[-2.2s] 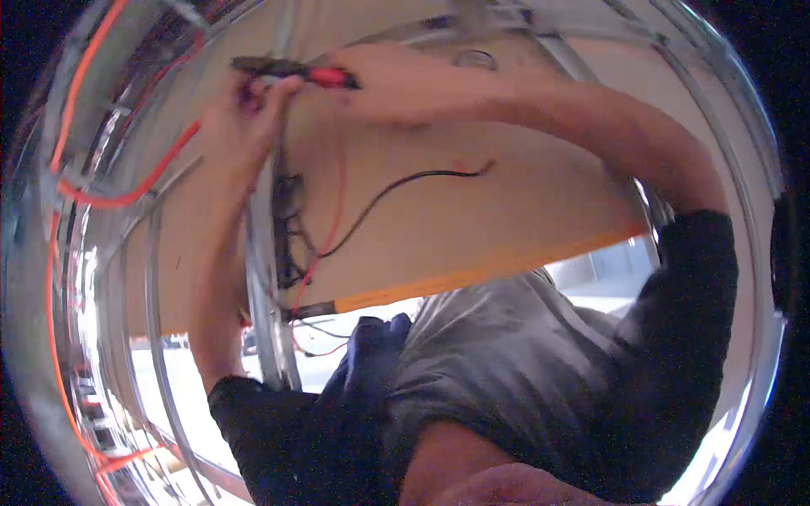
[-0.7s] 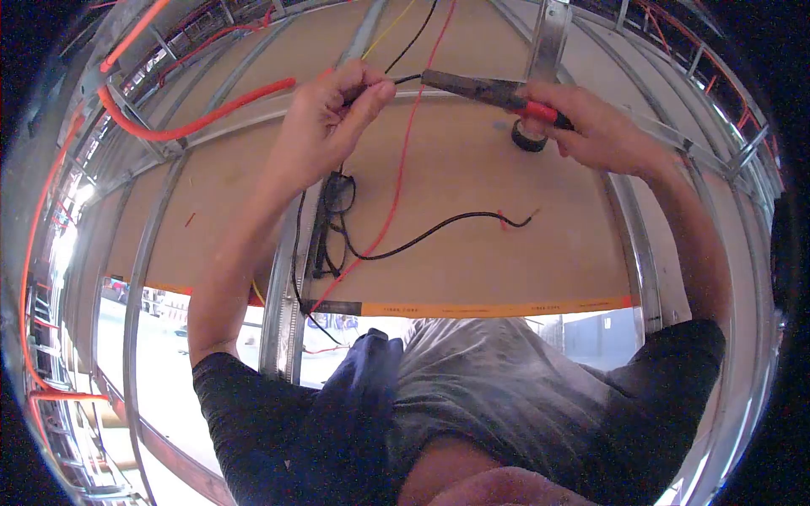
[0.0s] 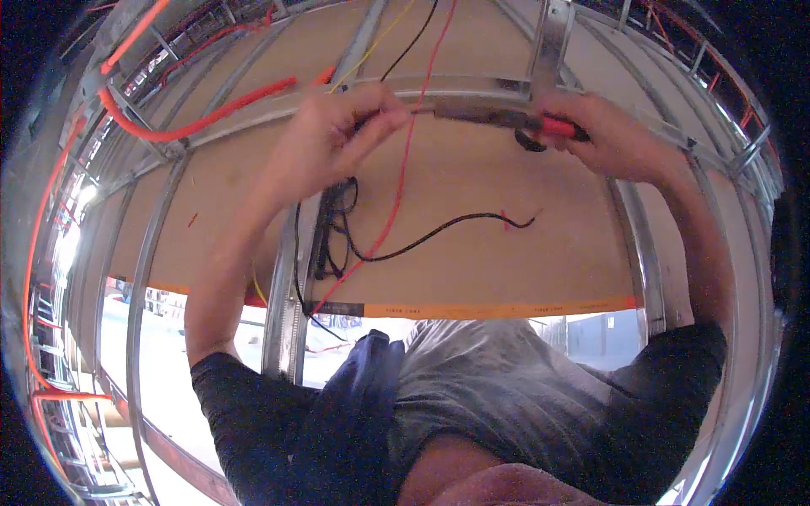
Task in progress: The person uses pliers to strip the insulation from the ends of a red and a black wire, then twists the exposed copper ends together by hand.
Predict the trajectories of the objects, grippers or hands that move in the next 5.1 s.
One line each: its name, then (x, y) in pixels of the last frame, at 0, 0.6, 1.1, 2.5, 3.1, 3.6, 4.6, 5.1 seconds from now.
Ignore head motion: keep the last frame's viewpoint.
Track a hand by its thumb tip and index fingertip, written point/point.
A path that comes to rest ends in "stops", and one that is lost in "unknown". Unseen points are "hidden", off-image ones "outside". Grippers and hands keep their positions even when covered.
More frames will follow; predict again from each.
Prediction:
red and black handled pliers: (525, 121) (610, 184) (628, 283) (558, 170) (571, 188) (561, 189) (552, 129) (550, 135)
black wire: (296, 234) (323, 281) (315, 236) (323, 271) (321, 272) (323, 279) (334, 254) (327, 252)
left hand: (395, 115)/(390, 112) (424, 193)/(428, 186) (383, 107)/(386, 106) (417, 172)/(421, 163) (414, 173)/(414, 164) (419, 184)/(425, 168) (423, 158)/(423, 170) (402, 152)/(407, 157)
right hand: (552, 135)/(548, 121) (646, 214)/(637, 184) (671, 284)/(654, 265) (589, 211)/(580, 197) (601, 221)/(592, 211) (582, 224)/(571, 218) (582, 120)/(567, 91) (576, 153)/(575, 120)

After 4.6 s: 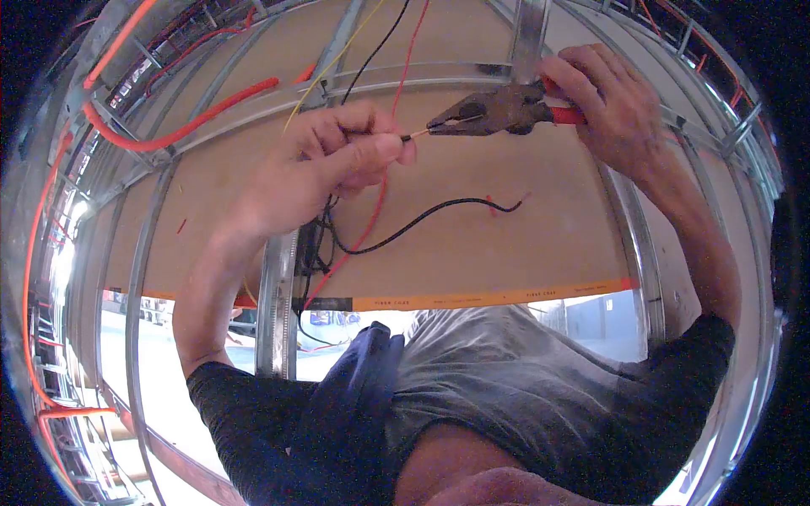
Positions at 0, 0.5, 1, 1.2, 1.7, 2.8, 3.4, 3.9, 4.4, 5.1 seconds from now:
red and black handled pliers: (532, 109) (533, 117) (525, 142) (514, 144) stops
black wire: (314, 247) (308, 246) (335, 240) (324, 239) (304, 243) (243, 219) (256, 217) (267, 216) (276, 217) (278, 222)
black wire: (377, 245) (377, 245) (377, 245) (377, 245) (404, 224) (374, 212) (382, 212) (391, 214) (395, 264) (396, 267)
left hand: (397, 143)/(399, 157) (377, 140)/(384, 146) (375, 124)/(384, 131) (376, 124)/(385, 130) (373, 104)/(383, 120) (256, 31)/(269, 43) (275, 36)/(281, 41) (283, 43)/(286, 58) (298, 49)/(305, 66) (311, 60)/(317, 71)
right hand: (562, 97)/(544, 69) (560, 133)/(557, 101) (540, 161)/(532, 128) (532, 207)/(524, 199) (527, 71)/(520, 67) (330, 14)/(317, 20) (316, 37)/(312, 46) (315, 28)/(313, 37) (325, 50)/(321, 53) (325, 56)/(346, 72)

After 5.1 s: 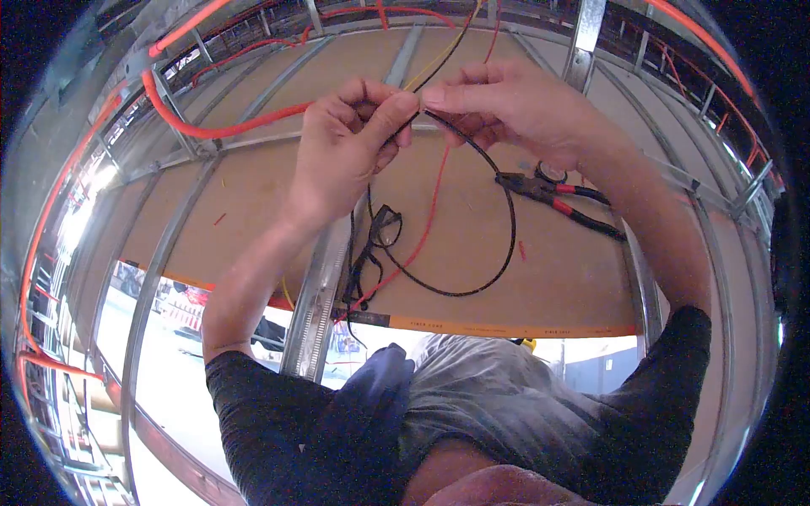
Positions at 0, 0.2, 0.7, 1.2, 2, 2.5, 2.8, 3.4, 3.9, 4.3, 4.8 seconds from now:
black wire: (352, 230) (352, 231) (357, 226) (357, 223) (358, 225) (366, 225) (363, 225) (367, 231) (383, 232) (382, 223) (366, 229)
black wire: (437, 291) (437, 292) (456, 307) (464, 297) (462, 295) (465, 296) (465, 297) (468, 296) (476, 297) (470, 296) (464, 296)
left hand: (411, 99)/(410, 108) (414, 102)/(411, 111) (404, 99)/(412, 114) (412, 109)/(420, 113) (414, 114)/(408, 118) (406, 112)/(414, 122) (395, 118)/(405, 107) (390, 141)/(411, 124) (430, 131)/(411, 158) (428, 128)/(423, 125) (376, 139)/(414, 116)
right hand: (427, 99)/(433, 116) (430, 104)/(435, 119) (434, 108)/(431, 118) (437, 111)/(435, 117) (437, 125)/(439, 123) (438, 109)/(435, 114) (440, 109)/(435, 112) (447, 123)/(440, 118) (455, 136)/(450, 126) (458, 131)/(454, 120) (446, 132)/(437, 124)

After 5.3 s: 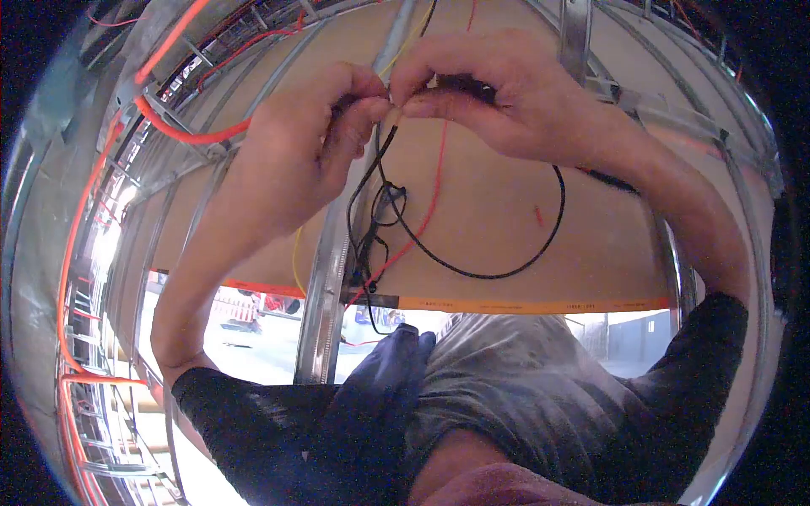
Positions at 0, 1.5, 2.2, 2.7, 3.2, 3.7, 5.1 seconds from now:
black wire: (349, 215) (344, 219) (344, 227) (335, 228) (345, 233) (349, 236) (361, 233)
black wire: (466, 273) (458, 274) (463, 274) (465, 273) (469, 277) (461, 295) (427, 324)
left hand: (373, 111)/(370, 97) (364, 122)/(373, 106) (395, 121)/(404, 115) (367, 127)/(377, 106) (385, 125)/(391, 123) (393, 127)/(392, 124) (396, 105)/(400, 117)
right hand: (419, 105)/(407, 94) (410, 103)/(402, 99) (416, 106)/(409, 101) (423, 106)/(412, 88) (416, 92)/(418, 94) (405, 103)/(413, 121) (407, 103)/(415, 123)

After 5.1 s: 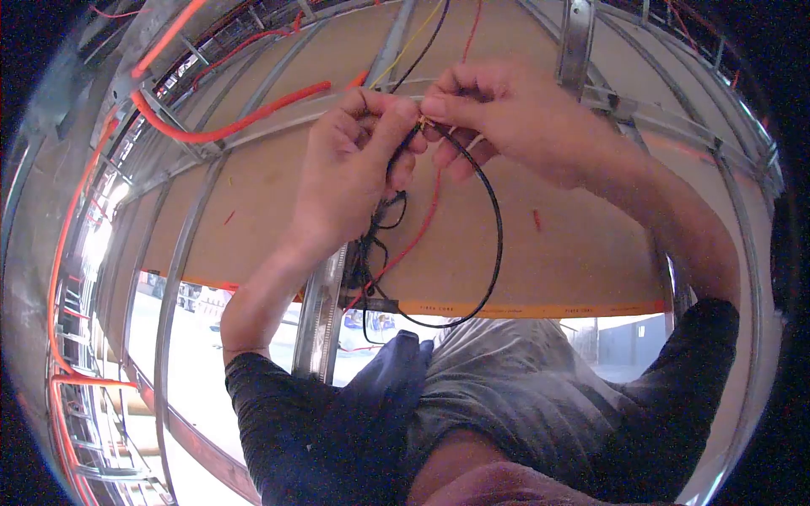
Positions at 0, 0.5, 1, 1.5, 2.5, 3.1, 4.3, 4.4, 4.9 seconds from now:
black wire: (370, 234) (368, 238) (367, 242) (367, 241) (363, 241) (363, 242) (342, 278) (344, 257) (336, 231)
black wire: (437, 326) (471, 287) (470, 300) (466, 300) (464, 291) (462, 292) (462, 309) (466, 303) (469, 292)
left hand: (410, 106)/(412, 119) (404, 102)/(403, 109) (410, 118)/(408, 118) (404, 116)/(404, 112) (398, 113)/(397, 106) (398, 113)/(395, 108) (411, 150)/(411, 141) (399, 131)/(399, 126) (403, 128)/(411, 146)
right hand: (423, 104)/(427, 125) (426, 99)/(431, 106) (426, 101)/(431, 117) (424, 104)/(424, 113) (412, 94)/(418, 110) (413, 104)/(415, 110) (423, 118)/(425, 123) stops

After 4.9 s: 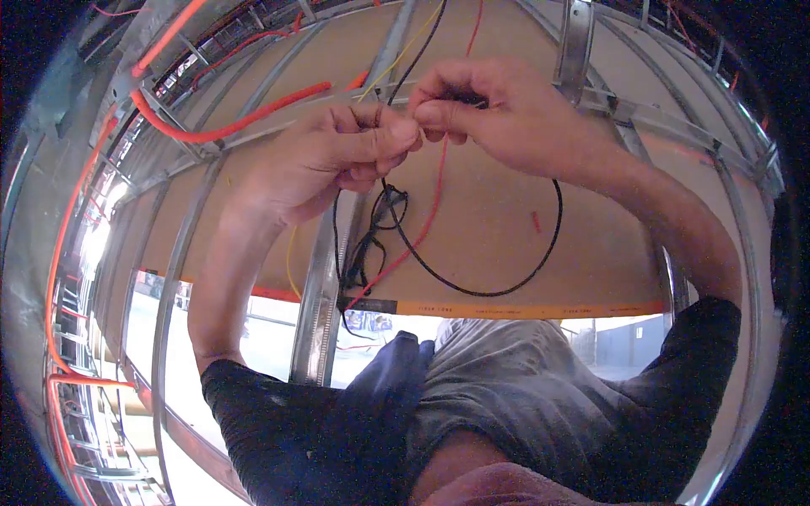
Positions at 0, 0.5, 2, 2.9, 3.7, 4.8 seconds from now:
black wire: (335, 230) (329, 248) (345, 242) (338, 255) (340, 256) (347, 272)
black wire: (468, 292) (483, 283) (485, 281) (488, 277) (485, 268) (491, 282)
left hand: (403, 128)/(411, 146) (421, 151)/(408, 151) (419, 127)/(419, 137) (413, 149)/(407, 148) (413, 147)/(407, 147) (424, 152)/(417, 155)
right hand: (420, 116)/(421, 120) (430, 119)/(430, 119) (441, 112)/(443, 110) (448, 135)/(436, 115) (466, 139)/(442, 120) (461, 142)/(462, 125)

